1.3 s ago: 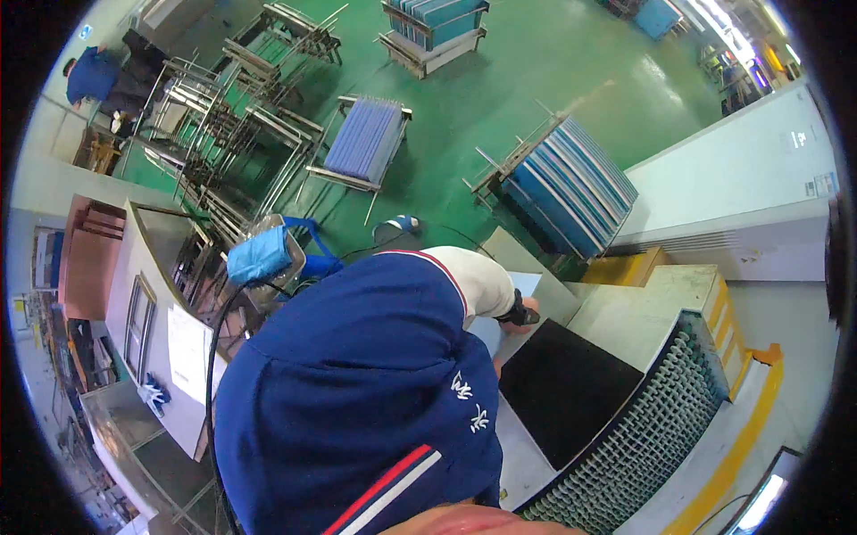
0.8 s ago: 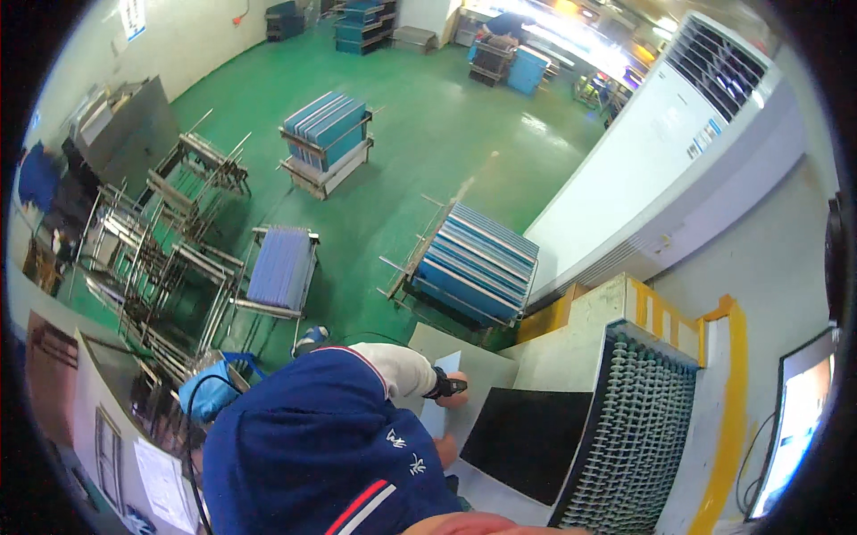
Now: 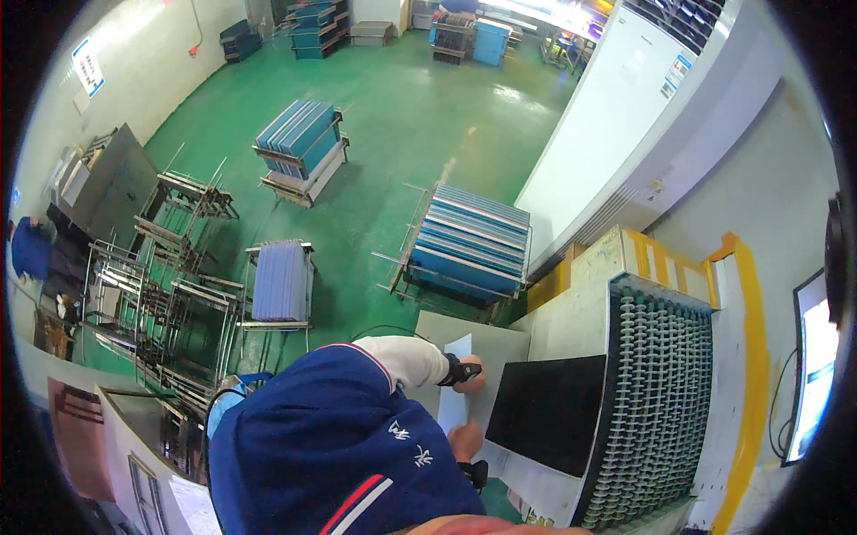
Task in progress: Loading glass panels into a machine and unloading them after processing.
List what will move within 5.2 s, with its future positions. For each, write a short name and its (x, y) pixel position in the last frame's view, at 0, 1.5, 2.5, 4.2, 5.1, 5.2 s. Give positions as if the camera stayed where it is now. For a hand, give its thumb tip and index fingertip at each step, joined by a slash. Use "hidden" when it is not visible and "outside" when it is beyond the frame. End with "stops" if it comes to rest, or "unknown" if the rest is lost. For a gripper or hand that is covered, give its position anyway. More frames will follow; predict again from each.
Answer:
light blue panel with copper edges: (453, 403) (459, 380) (452, 396) (439, 401) stops
left hand: (461, 388)/(461, 386) (465, 367)/(463, 366) (451, 376)/(449, 376) (448, 378)/(447, 377) (459, 387)/(459, 387) (459, 387)/(459, 386)
right hand: (458, 430)/(464, 429) (467, 411)/(473, 410) (455, 427)/(457, 424) (438, 424)/(440, 424) (447, 427)/(447, 428) (449, 427)/(449, 429)

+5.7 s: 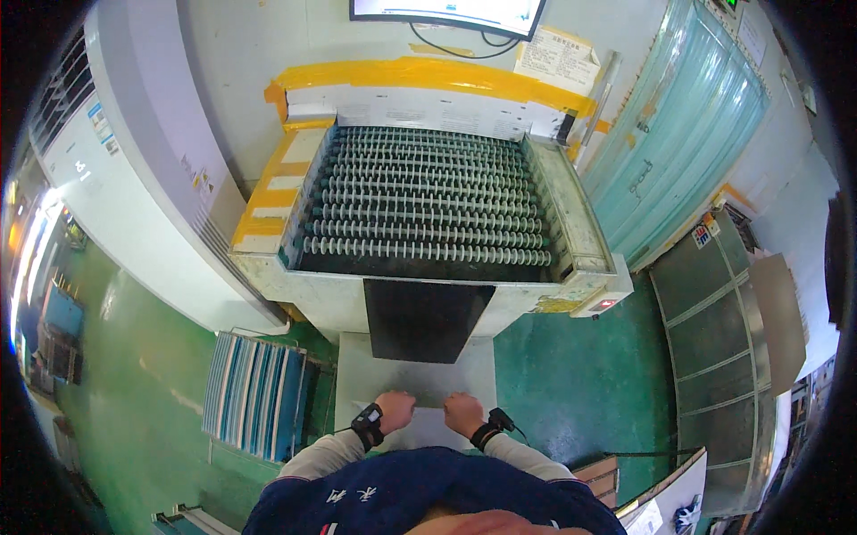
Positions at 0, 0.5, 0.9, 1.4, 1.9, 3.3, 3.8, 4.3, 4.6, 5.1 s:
light blue panel with copper edges: (428, 424) (425, 416) (423, 419) (424, 411) (421, 407) (430, 407) (430, 409) (433, 411) (432, 417) (426, 417)

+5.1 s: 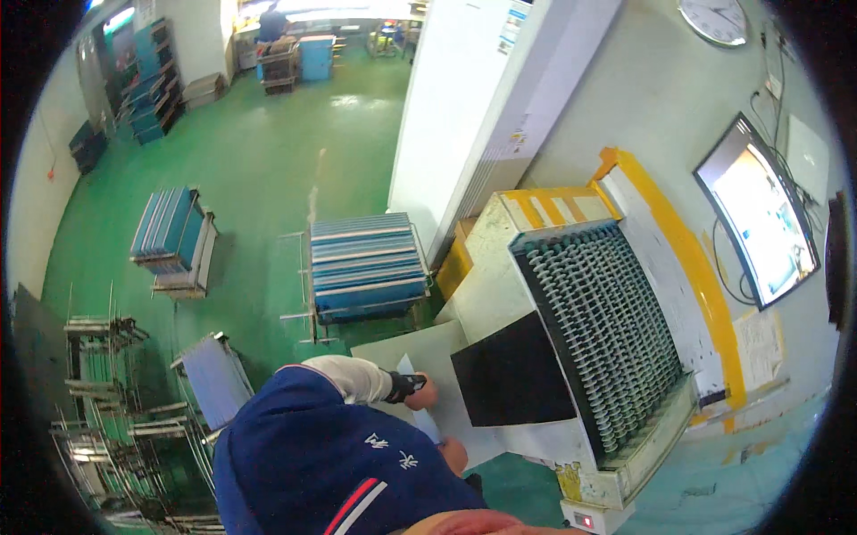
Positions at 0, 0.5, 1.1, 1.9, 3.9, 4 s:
light blue panel with copper edges: (422, 416) (495, 347) (504, 338) (452, 391) (415, 380) (421, 379)
left hand: (415, 395)/(418, 394) (393, 266)/(388, 251) (421, 289)/(436, 293) (414, 339)/(404, 320) (446, 384)/(444, 391) (441, 415)/(440, 406)
right hand: (441, 447)/(445, 446) (499, 421)/(501, 415) (501, 421)/(507, 410) (474, 431)/(481, 432) (438, 427)/(441, 426) (439, 427)/(442, 427)

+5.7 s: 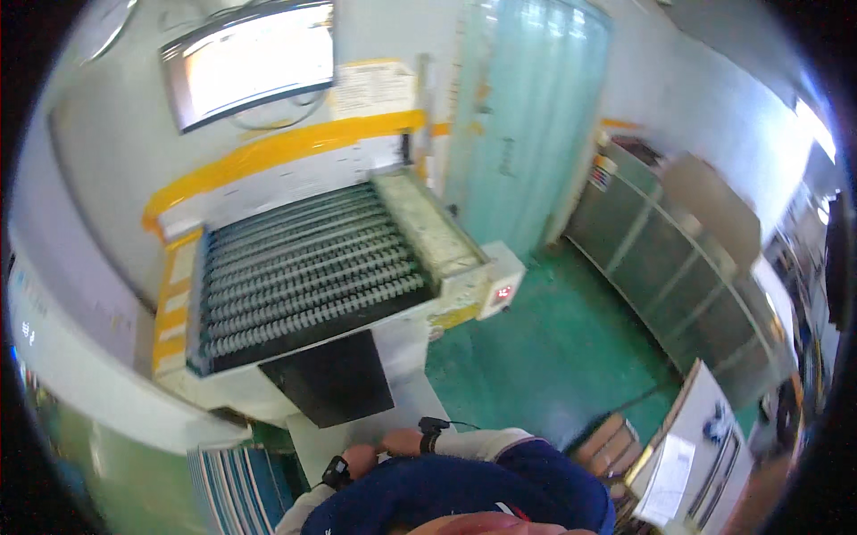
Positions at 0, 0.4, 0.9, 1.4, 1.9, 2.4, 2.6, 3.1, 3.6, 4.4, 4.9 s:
light blue panel with copper edges: (383, 457) (385, 452) (393, 458) (389, 468) (399, 458) (391, 456) (393, 458) (393, 456) (401, 452) (396, 459) (399, 461)
left hand: (375, 460)/(375, 458) (377, 455)/(372, 454) (387, 461)/(382, 457) (378, 467)/(379, 461) (394, 467)/(387, 461) (383, 459)/(379, 457) (385, 458)/(378, 455) (396, 460)/(392, 453) (393, 459)/(389, 454) stops
right hand: (390, 452)/(390, 449) (396, 450)/(393, 448) (403, 453)/(403, 453) (400, 458)/(402, 457) (409, 448)/(410, 447) (398, 443)/(400, 442) (400, 451)/(402, 450) (399, 450)/(399, 446) (412, 440)/(413, 439) (406, 458)/(404, 455) (410, 457)/(410, 455)

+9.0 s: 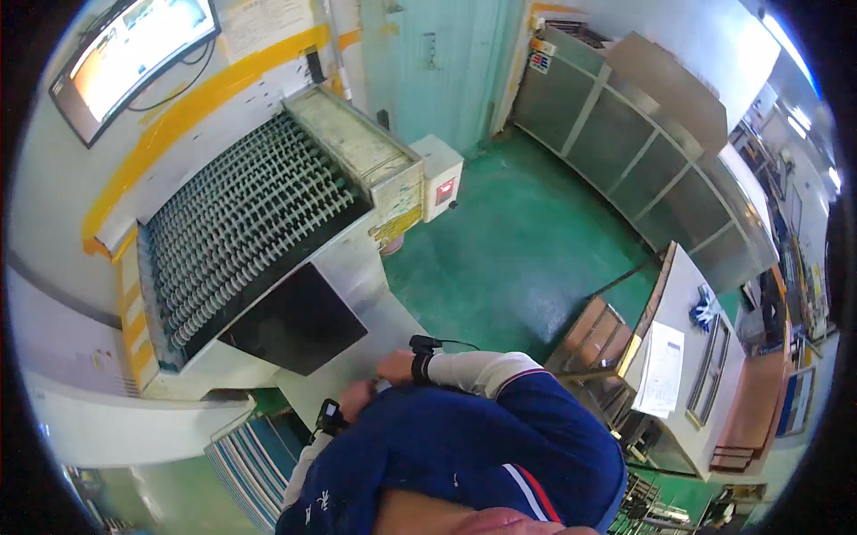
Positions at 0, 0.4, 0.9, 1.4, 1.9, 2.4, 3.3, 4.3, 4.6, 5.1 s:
light blue panel with copper edges: (383, 385) (383, 389) (390, 387) (389, 391) (392, 390) (399, 396) (395, 387) (388, 380) stops
left hand: (376, 394)/(372, 390) (374, 394)/(374, 388) (374, 392)/(377, 386) (373, 393)/(379, 381) (376, 396)/(380, 386) (385, 403)/(386, 396) (384, 395)/(384, 391) (378, 389)/(379, 379) (381, 395)/(385, 379) (379, 390)/(380, 389)

